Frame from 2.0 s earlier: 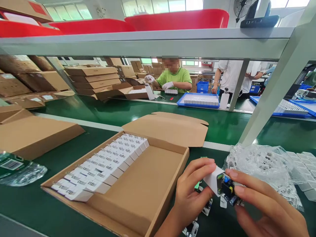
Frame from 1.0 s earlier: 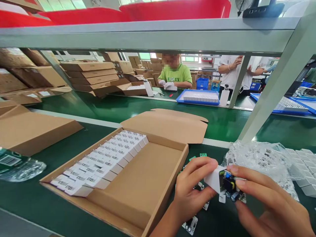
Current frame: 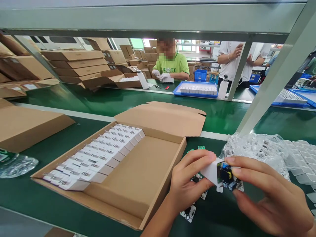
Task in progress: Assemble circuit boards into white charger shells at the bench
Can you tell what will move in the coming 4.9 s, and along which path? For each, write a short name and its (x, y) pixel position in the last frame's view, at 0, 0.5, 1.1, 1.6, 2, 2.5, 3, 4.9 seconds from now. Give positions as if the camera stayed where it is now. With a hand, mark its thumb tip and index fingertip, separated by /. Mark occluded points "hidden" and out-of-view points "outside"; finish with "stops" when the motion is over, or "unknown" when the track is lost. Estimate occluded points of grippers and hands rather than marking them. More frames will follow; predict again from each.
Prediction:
white charger shell: (211, 171) (211, 171) (217, 174) (211, 164) (210, 159) (212, 162) (179, 194) outside
small circuit board: (229, 176) (221, 172) (218, 174) hidden hidden hidden hidden hidden
white charger end cap: (220, 188) (220, 188) (220, 188) (220, 188) (220, 188) (220, 188) (221, 187) (222, 198)
left hand: (217, 175)/(219, 158) (216, 175)/(218, 157) (225, 204)/(221, 161) (210, 153)/(214, 154) (202, 148)/(215, 154) (204, 150)/(218, 157) (174, 183)/(182, 175) outside/(152, 234)
right hand: (239, 185)/(231, 177) (232, 183)/(219, 170) (224, 179)/(220, 180) (211, 180)/(208, 153) (212, 170)/(208, 148) (214, 175)/(211, 151) (222, 193)/(215, 183) outside/(216, 229)

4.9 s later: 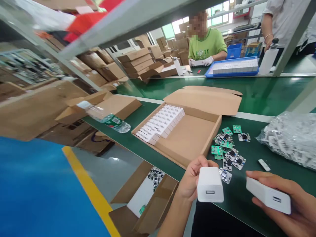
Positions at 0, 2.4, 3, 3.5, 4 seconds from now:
white charger shell: (268, 196) (268, 178) (251, 143) (263, 163) (264, 163)
white charger end cap: (264, 165) hidden (261, 163) (278, 164) (275, 166)
right hand: (257, 201)/(258, 184) (277, 185)/(263, 173) (262, 162)/(258, 158) (284, 165)/(277, 167) (286, 165)/(277, 168)

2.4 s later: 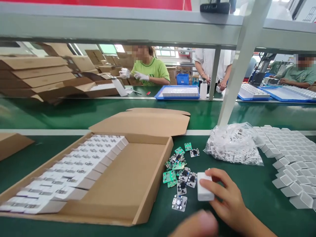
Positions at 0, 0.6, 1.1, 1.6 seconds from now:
white charger shell: (205, 187) (194, 159) (206, 174) (205, 173)
right hand: (213, 190)/(200, 185) (210, 171)/(207, 169) (216, 170)/(212, 174) (217, 169)/(212, 174)

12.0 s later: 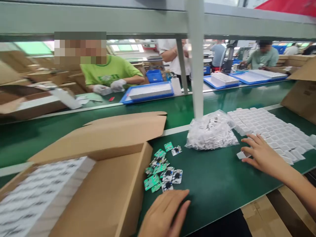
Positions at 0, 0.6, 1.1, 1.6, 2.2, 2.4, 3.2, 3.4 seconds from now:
white charger shell: (243, 155) (157, 199) (169, 160) (183, 171) (172, 175) stops
small circuit board: (176, 150) (174, 152) (171, 140) (167, 135) (147, 155) (154, 162) (157, 163) hidden
left hand: (186, 206)/(190, 195) (159, 201)/(158, 191) (165, 157)/(164, 150) (167, 166)/(176, 159) (140, 168)/(155, 160) (139, 171)/(154, 162) (141, 174)/(150, 161) (142, 173)/(152, 159)
right hand: (242, 157)/(240, 153) (177, 154)/(172, 148) (171, 145)/(169, 136) (174, 143)/(168, 134) (171, 163)/(162, 160) (179, 173)/(165, 167) (183, 176)/(163, 169) unknown

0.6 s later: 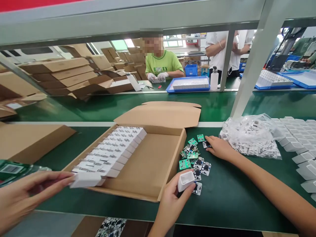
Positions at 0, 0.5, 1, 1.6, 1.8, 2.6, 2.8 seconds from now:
white charger shell: (186, 180) (203, 150) (214, 165) (204, 165) stops
small circuit board: (207, 144) (228, 134) (230, 128) (216, 142) (215, 150) (214, 151) hidden
left hand: (194, 184)/(192, 174) (211, 147)/(209, 140) (216, 157)/(220, 153) (195, 151)/(203, 148) (194, 153)/(202, 149) (195, 156)/(203, 147) (196, 155)/(203, 146)
right hand: (209, 148)/(205, 140) (222, 138)/(220, 129) (230, 138)/(222, 127) (225, 156)/(220, 151) (226, 168)/(218, 158) (228, 172)/(216, 158) unknown

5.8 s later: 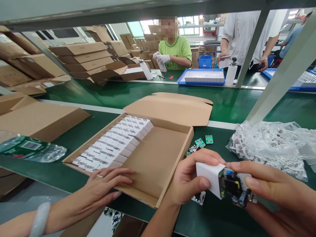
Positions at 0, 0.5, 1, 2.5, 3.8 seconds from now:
white charger shell: hidden hidden (210, 153) (221, 157) (214, 161)
small circuit board: (238, 187) (235, 182) (216, 152) (223, 156) hidden
white charger end cap: hidden hidden hidden (289, 141) (225, 162)
right hand: (246, 196)/(233, 185) (245, 192)/(235, 181) (213, 173)/(210, 150) (291, 144)/(285, 134) (234, 167)/(224, 159)

